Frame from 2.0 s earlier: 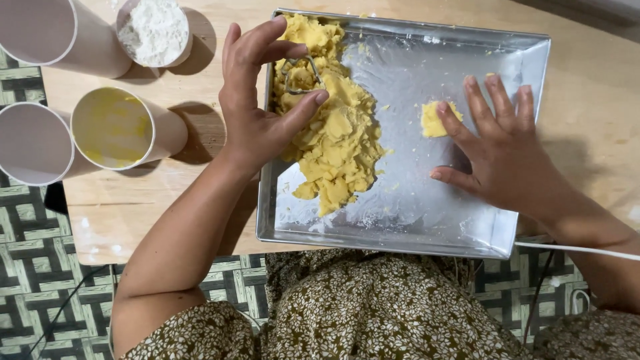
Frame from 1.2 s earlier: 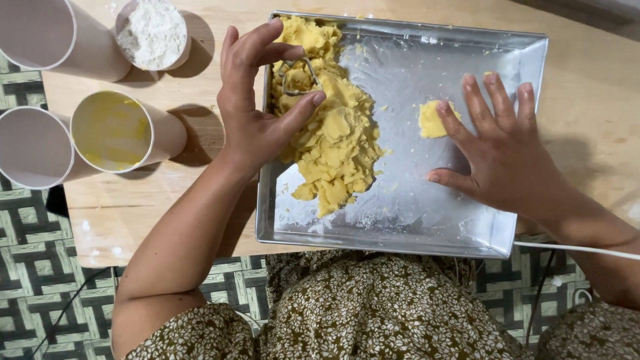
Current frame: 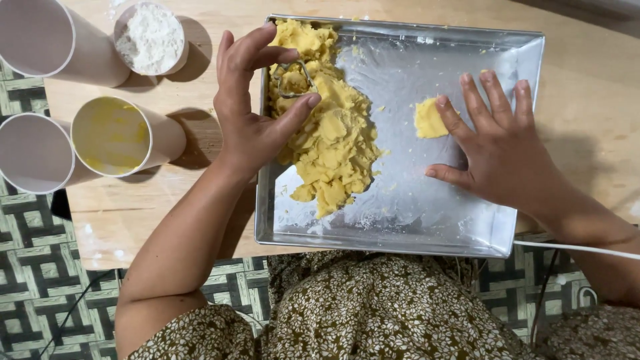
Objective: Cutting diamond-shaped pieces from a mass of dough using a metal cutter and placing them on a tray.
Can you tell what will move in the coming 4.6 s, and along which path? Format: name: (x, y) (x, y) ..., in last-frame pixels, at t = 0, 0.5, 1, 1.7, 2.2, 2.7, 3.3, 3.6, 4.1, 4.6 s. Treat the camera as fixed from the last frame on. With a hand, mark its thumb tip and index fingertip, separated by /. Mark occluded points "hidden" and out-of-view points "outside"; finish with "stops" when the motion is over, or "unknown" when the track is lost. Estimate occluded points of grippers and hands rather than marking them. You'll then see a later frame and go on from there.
small metal cookie cutter: (294, 79) (294, 81) (295, 80) (295, 81) (294, 80) (339, 124) (351, 113) (454, 94) (445, 117) (443, 117)
left hand: (315, 91)/(271, 35) (316, 93)/(271, 36) (316, 93)/(274, 37) (317, 93)/(271, 36) (318, 94)/(273, 37) (358, 140)/(337, 103) (358, 138)/(331, 89) (358, 137)/(321, 84) (357, 130)/(322, 77) (355, 127)/(320, 75)
right hand: (428, 176)/(440, 100) (436, 171)/(459, 91) (423, 182)/(437, 103) (423, 172)/(440, 90) (424, 177)/(446, 97) (388, 167)/(396, 78) (344, 143)/(352, 31) (456, 124)/(467, 25) (444, 140)/(435, 79) (453, 134)/(442, 86)

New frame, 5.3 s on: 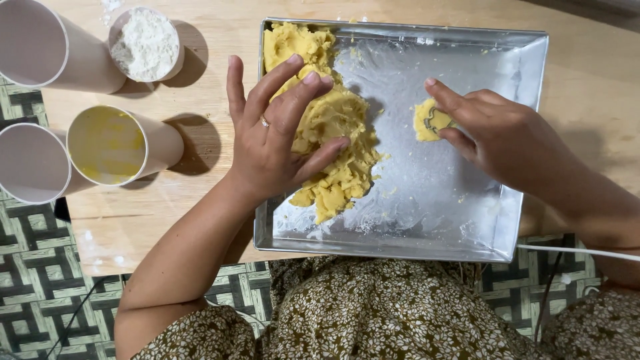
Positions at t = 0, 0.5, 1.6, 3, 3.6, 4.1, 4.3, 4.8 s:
right hand: (448, 135)/(432, 91) (442, 134)/(421, 91) (433, 153)/(449, 80) (444, 139)/(445, 85) (461, 115)/(455, 80) (464, 118)/(443, 91) (457, 115)/(434, 92) (441, 100)/(422, 89)

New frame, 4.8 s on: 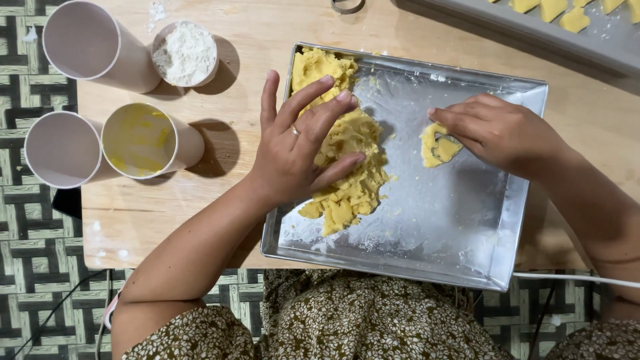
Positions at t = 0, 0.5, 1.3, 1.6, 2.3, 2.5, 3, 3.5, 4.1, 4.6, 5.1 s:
yellow dough scrap strip: (429, 148) (426, 145) (415, 155) (406, 158) (434, 194) (445, 184) (435, 187) (412, 156) hidden hidden hidden
left hand: (365, 152)/(345, 102) (364, 153)/(346, 103) (365, 153)/(346, 104) (366, 153)/(347, 102) (367, 155)/(349, 104) (369, 154)/(349, 104) (368, 154)/(349, 107) (352, 138)/(333, 94) (331, 116)/(305, 65) (332, 120)/(307, 69) (337, 121)/(314, 71)
right hand: (451, 131)/(434, 119) (446, 143)/(418, 118) (444, 150)/(411, 137) (419, 169)/(398, 143) (457, 210)/(435, 197) (493, 192)/(465, 180) (432, 213)/(430, 182) (421, 175)/(405, 146) (364, 157)/(345, 151) (385, 172)/(355, 147) (460, 166)/(440, 146)

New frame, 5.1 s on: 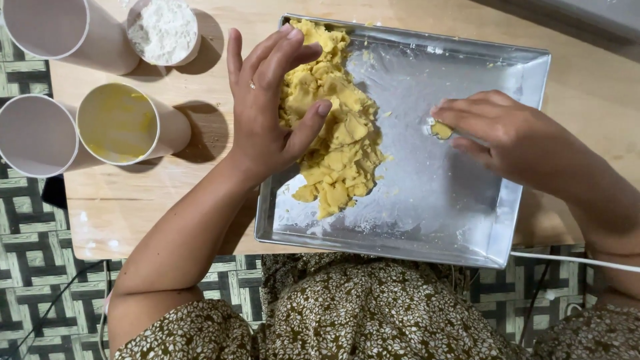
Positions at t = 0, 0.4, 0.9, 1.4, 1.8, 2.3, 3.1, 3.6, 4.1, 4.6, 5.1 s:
small metal cookie cutter: (442, 129) (439, 130) (441, 130) (440, 131) (439, 132) (439, 138) (412, 165) (432, 155) (384, 154) (407, 126) (422, 137)
square silver metal tray: (400, 141) (400, 141) (400, 141) (400, 141) (400, 141) (400, 141) (392, 156) (396, 161) (396, 161) (412, 142) (416, 132)
flat yellow dough piece: (442, 130) (439, 131) (442, 131) (441, 132) (440, 132) (439, 138) (413, 166) (424, 157) (419, 141) (413, 123) (428, 135)
left hand: (327, 98)/(300, 42) (327, 97)/(300, 41) (327, 97)/(300, 41) (327, 98)/(298, 43) (327, 99)/(298, 43) (326, 98)/(299, 42) (329, 99)/(299, 43) (368, 152)/(352, 92) (385, 168)/(391, 130) (423, 154)/(413, 95) (432, 163)/(433, 110)
right hand: (457, 144)/(437, 123) (449, 143)/(431, 126) (447, 141)/(436, 125) (442, 143)/(433, 123) (442, 143)/(433, 121) (438, 148)/(432, 128) (412, 181)/(404, 156) (446, 172)/(423, 134) (379, 159)/(363, 128) (438, 104)/(407, 83) (433, 145)/(418, 99)

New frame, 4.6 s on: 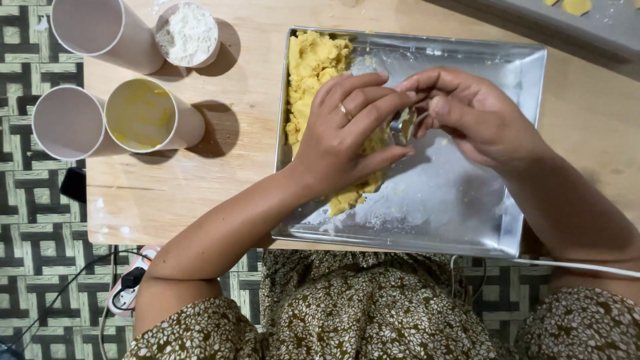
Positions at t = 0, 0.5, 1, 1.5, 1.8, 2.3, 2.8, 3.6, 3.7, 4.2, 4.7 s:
small metal cookie cutter: (402, 126) (415, 137) (412, 141) (409, 146) (412, 141) hidden hidden (320, 111) stops
flat yellow dough piece: (407, 124) (420, 135) (418, 137) (412, 144) (414, 139) (418, 123) (422, 107) (613, 17) (607, 18) (596, 19) (595, 22)
left hand: (416, 152)/(407, 97) (423, 160)/(425, 111) (424, 156)/(417, 118) (426, 158)/(421, 124) (419, 159)/(421, 121) (426, 153)/(430, 128) (443, 167)/(426, 146) (338, 122)/(318, 98) (335, 121)/(317, 96) stops
right hand: (431, 107)/(403, 89) (426, 146)/(413, 102) (409, 154)/(402, 111) (411, 149)/(408, 104) (406, 156)/(399, 107) (411, 148)/(404, 105) (445, 114)/(420, 83) (625, 8)/(622, 7) (619, 9)/(617, 1) (607, 8)/(603, 8) (610, 12)/(608, 8)

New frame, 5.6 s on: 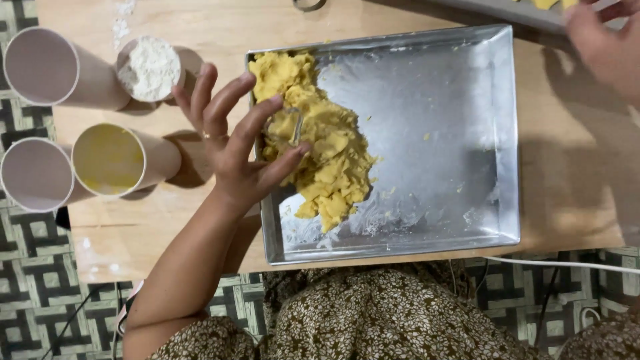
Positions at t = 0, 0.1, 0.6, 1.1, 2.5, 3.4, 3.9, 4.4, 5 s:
small metal cookie cutter: (284, 127) (273, 118) (264, 112) (269, 111) stops
small yellow dough lump: hidden hidden hidden hidden (419, 134) (419, 134) (430, 108) (424, 111) (426, 111)
left hand: (309, 140)/(280, 104) (298, 132)/(269, 93) (289, 126)/(256, 88) (294, 126)/(262, 89) (299, 132)/(271, 93) stops
right hand: (541, 25)/(548, 22) (486, 71)/(482, 47) (330, 169)/(317, 152) (337, 157)/(328, 149) (436, 154)/(424, 127) (430, 147)/(412, 133) (438, 124)/(435, 101) (428, 162)/(433, 105) (422, 172)/(433, 103)

